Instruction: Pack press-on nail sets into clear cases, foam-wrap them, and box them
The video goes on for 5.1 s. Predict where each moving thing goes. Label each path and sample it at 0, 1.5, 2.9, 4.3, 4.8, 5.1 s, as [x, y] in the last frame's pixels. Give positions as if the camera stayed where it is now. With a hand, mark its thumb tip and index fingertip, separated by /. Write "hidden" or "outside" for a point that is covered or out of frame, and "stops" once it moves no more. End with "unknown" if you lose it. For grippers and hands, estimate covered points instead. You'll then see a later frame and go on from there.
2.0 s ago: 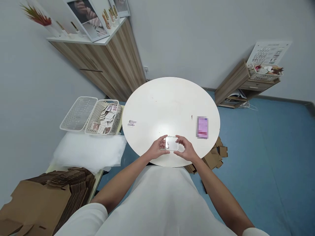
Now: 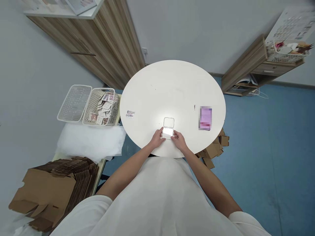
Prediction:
clear plastic case: [168, 129] [168, 123] [168, 123] [162, 130] [145, 133] [141, 137]
press-on nail card: [130, 113] [126, 113] [160, 128] [161, 132] [141, 138] [138, 139]
left hand: [165, 139]/[164, 127] [128, 120]/[126, 109] [157, 134]/[160, 123] [157, 133]/[157, 129] [137, 139]/[140, 133] [134, 138]/[137, 133]
right hand: [172, 137]/[172, 131] [135, 122]/[137, 114] [163, 135]/[166, 124] [166, 134]/[168, 128] [150, 131]/[151, 125] [146, 137]/[147, 133]

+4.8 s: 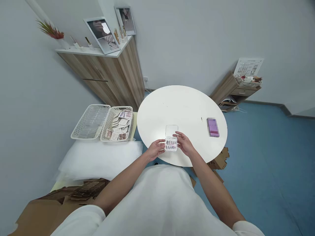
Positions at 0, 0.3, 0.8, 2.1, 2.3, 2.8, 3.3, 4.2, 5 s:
clear plastic case: [171, 140] [170, 144] [173, 140] [145, 127] stops
press-on nail card: [171, 144] [169, 144] [174, 141] [144, 128] stops
left hand: [166, 145]/[165, 141] [164, 145]/[163, 141] [166, 141]/[167, 139] [145, 132]/[141, 127] stops
right hand: [177, 137]/[176, 133] [176, 142]/[175, 139] [178, 143]/[179, 138] [147, 131]/[149, 126] [147, 131]/[149, 125] [147, 133]/[151, 125] [151, 141]/[155, 130] [111, 156]/[114, 148] [105, 161]/[105, 159]

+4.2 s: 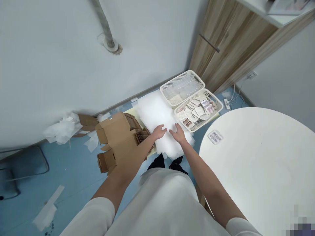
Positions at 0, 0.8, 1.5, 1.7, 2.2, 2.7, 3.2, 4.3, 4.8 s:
clear plastic case: [215, 137] [215, 137] [215, 137] [215, 137] [215, 137] [215, 137] [215, 137] [218, 145] [236, 190]
press-on nail card: [215, 137] [215, 137] [215, 137] [215, 137] [215, 137] [215, 137] [215, 137] [219, 146] [239, 192]
white foam sheet: [160, 120] [160, 121] [207, 156] [222, 173] [228, 177] [229, 172] [232, 184] [227, 173] [227, 173]
left hand: [166, 130]/[164, 126] [162, 127]/[163, 129] [199, 151]/[191, 138] [219, 171]/[214, 157] [227, 183]/[228, 171] [226, 188]/[230, 182] [220, 171]/[221, 160] [211, 143]/[214, 141] [232, 189]/[235, 189]
right hand: [170, 131]/[175, 125] [165, 130]/[165, 127] [232, 177]/[233, 168] [251, 206]/[252, 197] [247, 216]/[252, 209] [243, 214]/[243, 206] [239, 198]/[242, 190] [215, 159]/[222, 151] [232, 209]/[239, 198]

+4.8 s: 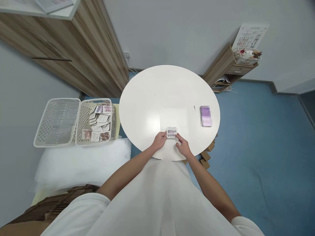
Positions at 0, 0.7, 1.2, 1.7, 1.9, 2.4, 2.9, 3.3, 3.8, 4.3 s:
press-on nail card: [171, 132] [176, 137] [176, 137] [176, 137] [176, 137] [175, 138] hidden hidden hidden hidden
white foam sheet: [174, 123] [174, 123] [168, 126] [171, 128] [172, 129] [171, 129] [172, 128] [172, 129] [172, 133] [170, 135]
left hand: [166, 137]/[169, 133] [171, 145]/[171, 136] [171, 148]/[171, 145] [170, 147]/[171, 148] [168, 147]/[169, 149] [167, 139]/[167, 136] [169, 141]/[173, 139] [172, 145]/[173, 140] [172, 142]/[171, 141] [164, 135]/[163, 137]
right hand: [177, 144]/[175, 135] [179, 149]/[177, 145] [178, 145]/[177, 146] [178, 146]/[178, 147] [180, 153]/[180, 147] [184, 139]/[184, 143] [181, 143]/[177, 141] [176, 145]/[176, 140] [177, 142]/[177, 142] [178, 135]/[176, 136]

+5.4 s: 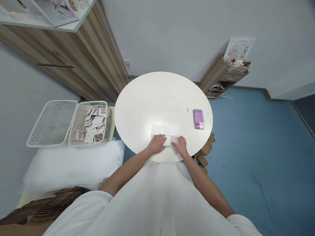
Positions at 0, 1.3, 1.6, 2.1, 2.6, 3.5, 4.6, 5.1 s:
white foam sheet: [166, 136] [158, 137] [158, 138] [159, 135] [158, 137] [162, 147] [163, 141] [156, 137]
left hand: [165, 147]/[168, 140] [154, 142]/[148, 139] [153, 144]/[152, 144] [161, 144]/[162, 142] [159, 147]/[160, 141] [160, 153]/[163, 148] [158, 143]/[153, 142] [153, 142]/[150, 140]
right hand: [173, 143]/[176, 139] [165, 143]/[164, 140] [165, 144]/[164, 140] [163, 143]/[161, 141] [163, 142]/[162, 140] [164, 154]/[162, 150] [171, 147]/[172, 143] [161, 141]/[163, 138]

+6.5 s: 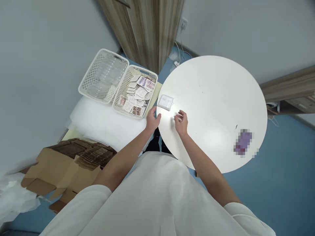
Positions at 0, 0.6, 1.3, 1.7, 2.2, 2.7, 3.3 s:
flat cardboard box blank: [59, 174] [59, 174] [72, 178] [57, 182] [53, 185] [98, 162] [202, 136]
left hand: [160, 115]/[156, 107] [141, 156]/[141, 150] [78, 201]/[73, 193] [86, 197]/[84, 187] [70, 211]/[77, 198] [121, 191]/[124, 182] [179, 147]/[177, 140]
right hand: [177, 117]/[180, 111] [156, 147]/[155, 144] [95, 167]/[93, 164] [75, 176]/[80, 170] [88, 196]/[92, 179] [133, 162]/[125, 149] [219, 154]/[223, 146]

